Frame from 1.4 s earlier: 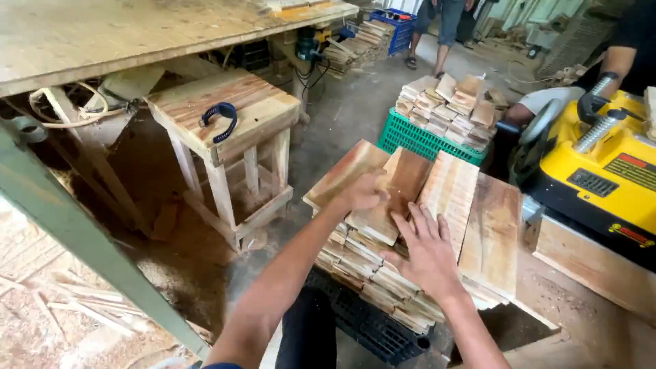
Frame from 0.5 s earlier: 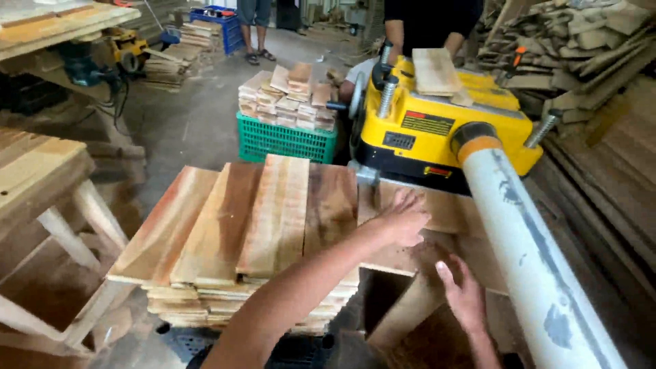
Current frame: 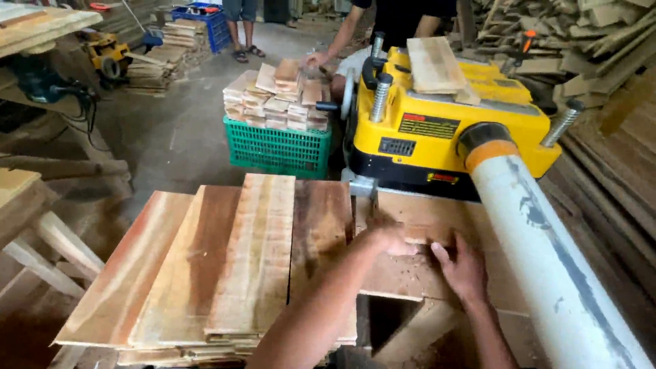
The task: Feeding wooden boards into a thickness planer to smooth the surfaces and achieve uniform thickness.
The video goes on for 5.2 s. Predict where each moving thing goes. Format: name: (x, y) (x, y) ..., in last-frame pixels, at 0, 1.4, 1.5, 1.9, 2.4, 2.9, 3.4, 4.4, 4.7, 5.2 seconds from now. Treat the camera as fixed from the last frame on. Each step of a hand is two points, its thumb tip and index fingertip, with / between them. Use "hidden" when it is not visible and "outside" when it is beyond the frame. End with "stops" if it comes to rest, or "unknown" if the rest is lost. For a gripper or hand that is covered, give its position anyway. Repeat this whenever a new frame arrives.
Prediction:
olive-yellow board: hidden hidden hidden hidden hidden (433, 185) (433, 185) (427, 205) (420, 211) (412, 239)
left hand: (418, 249)/(400, 221) (418, 213)/(406, 213) (415, 217)/(404, 214) (415, 212)/(402, 196) (419, 215)/(401, 190) (419, 215)/(402, 190) (439, 225)/(409, 183) (417, 250)/(424, 196) (401, 262)/(414, 209) (400, 295)/(412, 246)
right hand: (435, 244)/(456, 230) (425, 211)/(473, 185) (423, 209)/(475, 179) (421, 202)/(473, 172) (421, 202)/(471, 174) (423, 200)/(470, 175) (427, 200)/(455, 183) (408, 233)/(429, 198) (398, 249)/(421, 214) (401, 290)/(420, 255)

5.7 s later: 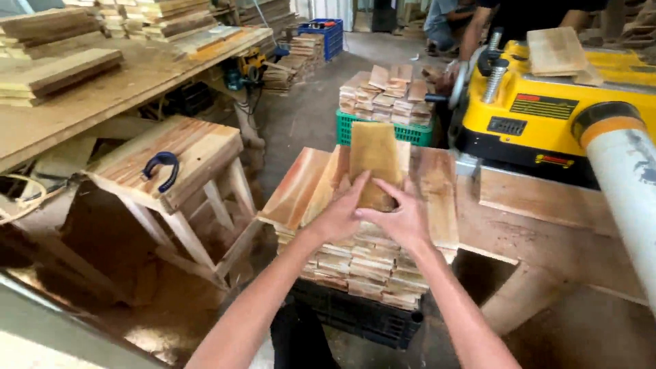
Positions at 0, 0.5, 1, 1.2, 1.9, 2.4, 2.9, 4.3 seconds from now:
olive-yellow board: (374, 164) (334, 178) (333, 184) stops
smooth tan-brown board: hidden hidden hidden hidden hidden hidden (543, 172) (533, 184)
left hand: (357, 220)/(371, 169) (321, 231)/(315, 173) (418, 214)/(439, 189) (512, 232)/(525, 212) (541, 216)/(531, 202) (531, 196)/(512, 186) (532, 195)/(511, 176) (548, 211)/(525, 176)
right hand: (357, 215)/(376, 179) (316, 225)/(325, 202) (404, 211)/(408, 201) (503, 230)/(509, 214) (539, 223)/(562, 213) (523, 201)/(558, 198) (525, 197)/(574, 181) (527, 208)/(539, 181)

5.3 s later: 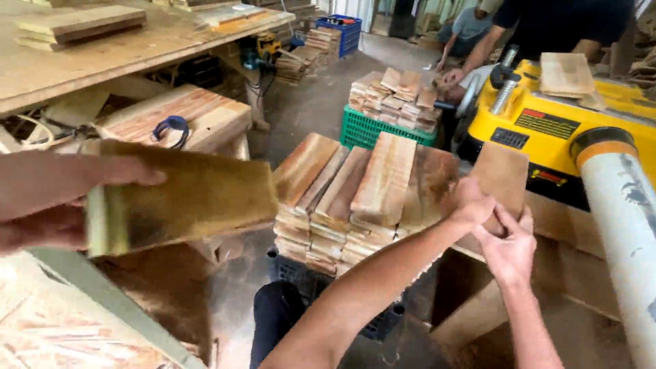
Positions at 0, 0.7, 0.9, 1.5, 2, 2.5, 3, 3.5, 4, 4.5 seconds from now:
smooth tan-brown board: (498, 184) (381, 152) (386, 160) (387, 165) (385, 163) (385, 171) stops
left hand: (487, 198)/(480, 188) (366, 169)/(367, 153) (372, 182)/(375, 161) (366, 180)/(372, 170) (383, 184)/(385, 174) (499, 239)/(503, 221) (538, 250)/(529, 225) (534, 213)/(514, 179) (536, 217)/(511, 179) (537, 224)/(523, 187)
right hand: (470, 222)/(495, 204) (362, 200)/(376, 171) (370, 201)/(382, 177) (367, 202)/(383, 184) (373, 220)/(389, 181) (472, 265)/(521, 224) (533, 246)/(556, 234) (527, 208)/(564, 205) (528, 210)/(556, 192) (518, 217)/(541, 190)

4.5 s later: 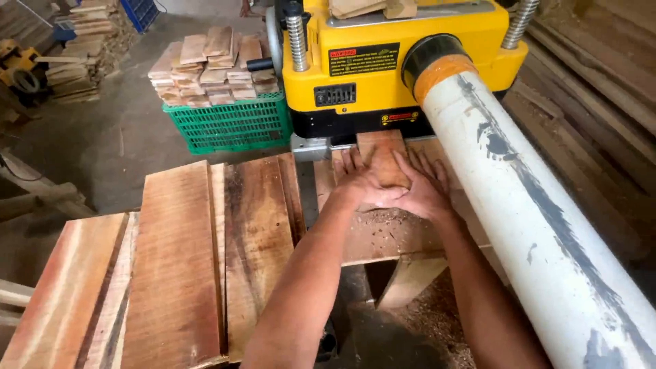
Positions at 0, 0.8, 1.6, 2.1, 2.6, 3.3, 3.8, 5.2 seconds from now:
smooth tan-brown board: (174, 269) (174, 269) (174, 269) (174, 269) (172, 269) (117, 277) (131, 283) (121, 313)
reddish-orange striped board: (383, 158) (372, 203) (113, 302) (79, 333) (126, 317) (126, 301) (127, 289) (127, 289)
left hand: (408, 199)/(376, 152) (375, 207)/(374, 204) (109, 302)/(104, 268) (84, 343)/(87, 322) (112, 328)/(127, 303) (60, 341)/(56, 319) (86, 339)/(90, 323) (72, 358)/(71, 345)
right hand: (386, 197)/(395, 148) (354, 285)/(387, 218) outside/(116, 352) outside outside/(153, 307) outside/(90, 348) outside/(121, 349) outside

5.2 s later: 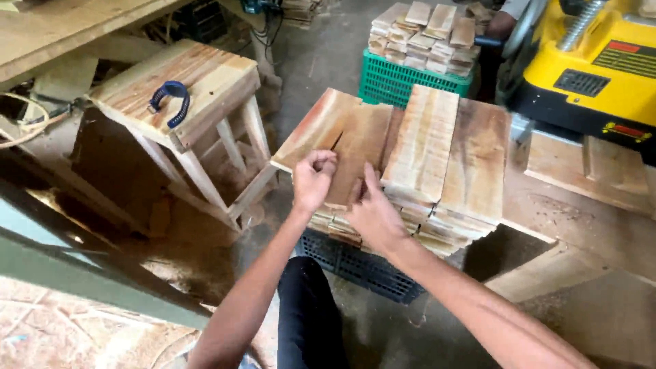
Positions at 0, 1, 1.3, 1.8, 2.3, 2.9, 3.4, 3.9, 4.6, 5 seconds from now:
smooth tan-brown board: (359, 154) (375, 139) (356, 154) stops
light golden-tan board: (616, 166) (616, 166) (616, 166) (639, 172) (616, 169) (612, 178) (614, 180) (613, 183) (596, 214) (546, 171)
left hand: (335, 159)/(337, 152) (374, 162)/(389, 147) (541, 199)/(564, 179) (604, 231)/(584, 175) (568, 229)/(577, 168) (549, 215)/(588, 179) (548, 212)/(589, 180) (545, 215)/(587, 186) (545, 258)/(579, 228) (492, 220)/(543, 174)
right hand: (369, 205)/(364, 194) (391, 203)/(400, 184) (588, 204)/(641, 203) (634, 176)/outside (576, 199)/(620, 177) (563, 209)/(609, 181) (561, 213)/(609, 185) (555, 219)/(605, 190) (546, 255)/(587, 229) (499, 226)/(541, 190)

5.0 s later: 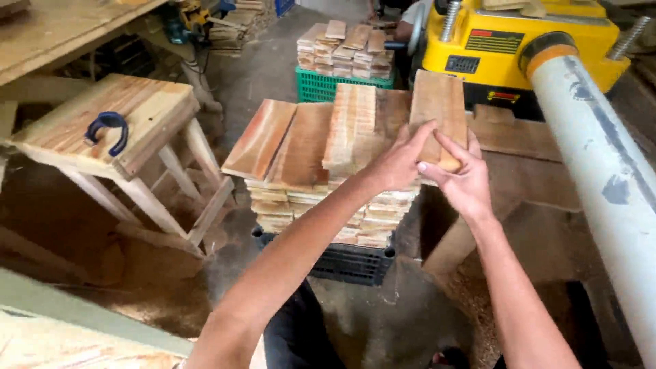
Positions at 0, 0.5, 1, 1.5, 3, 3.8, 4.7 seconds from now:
light golden-tan board: (439, 118) (320, 124) (301, 133) (304, 128) (303, 147) (303, 147) hidden
pale board with brown grain streak: (494, 115) (494, 115) (494, 115) (494, 115) (497, 139) (492, 135) (296, 136)
left hand: (413, 166)/(438, 122) (307, 169)/(311, 120) (286, 180)/(292, 141) (310, 177)/(320, 134) (496, 185)/(483, 139) (493, 187)/(485, 142) (298, 184)/(285, 146)
right hand: (419, 169)/(441, 135) (309, 172)/(320, 136) (282, 178)/(285, 156) (306, 167)/(307, 147) (496, 154)/(517, 150) (505, 159)/(524, 152) (292, 183)/(321, 140)

